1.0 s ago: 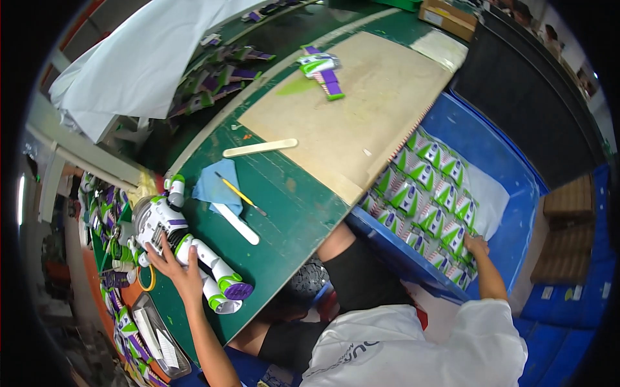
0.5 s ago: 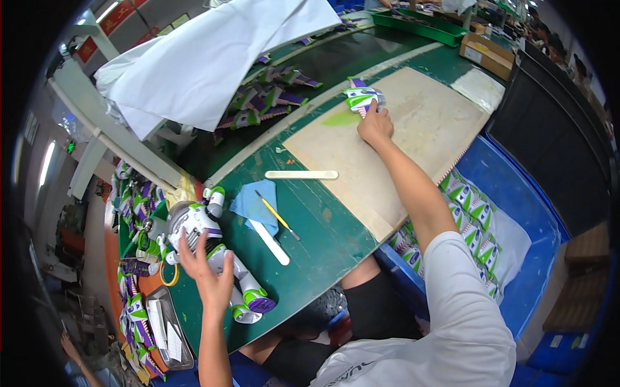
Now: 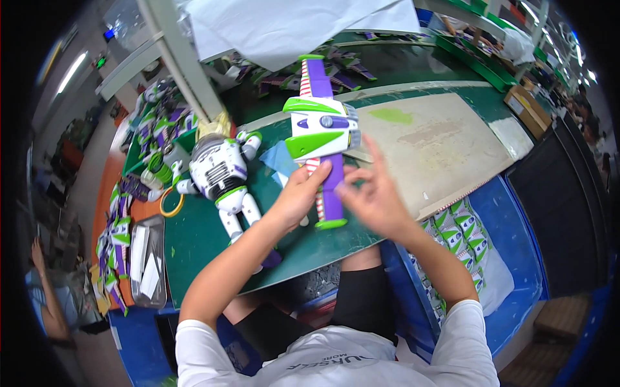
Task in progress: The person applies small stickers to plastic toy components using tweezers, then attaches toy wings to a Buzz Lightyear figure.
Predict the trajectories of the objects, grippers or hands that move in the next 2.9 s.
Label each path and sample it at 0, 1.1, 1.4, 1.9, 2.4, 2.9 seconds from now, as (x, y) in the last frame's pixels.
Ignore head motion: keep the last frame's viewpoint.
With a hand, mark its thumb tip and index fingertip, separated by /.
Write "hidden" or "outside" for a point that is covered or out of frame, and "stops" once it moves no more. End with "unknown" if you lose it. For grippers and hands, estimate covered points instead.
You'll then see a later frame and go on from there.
white, green and purple toy wing pack: (320, 127) (215, 232) (213, 165) (213, 181) (219, 164) (222, 160)
Buzz Lightyear figure: (228, 189) (228, 189) (228, 189) (228, 189) (247, 190) (250, 189)
left hand: (330, 161)/(345, 164) (159, 221)/(186, 217) (173, 226)/(208, 199) (191, 193)/(202, 184) (207, 170)/(217, 167) (208, 178)/(213, 170)
right hand: (347, 179)/(372, 133) (213, 226)/(214, 203) (212, 168)/(222, 151) (209, 172)/(212, 140) (208, 146)/(204, 135) (210, 141)/(212, 131)

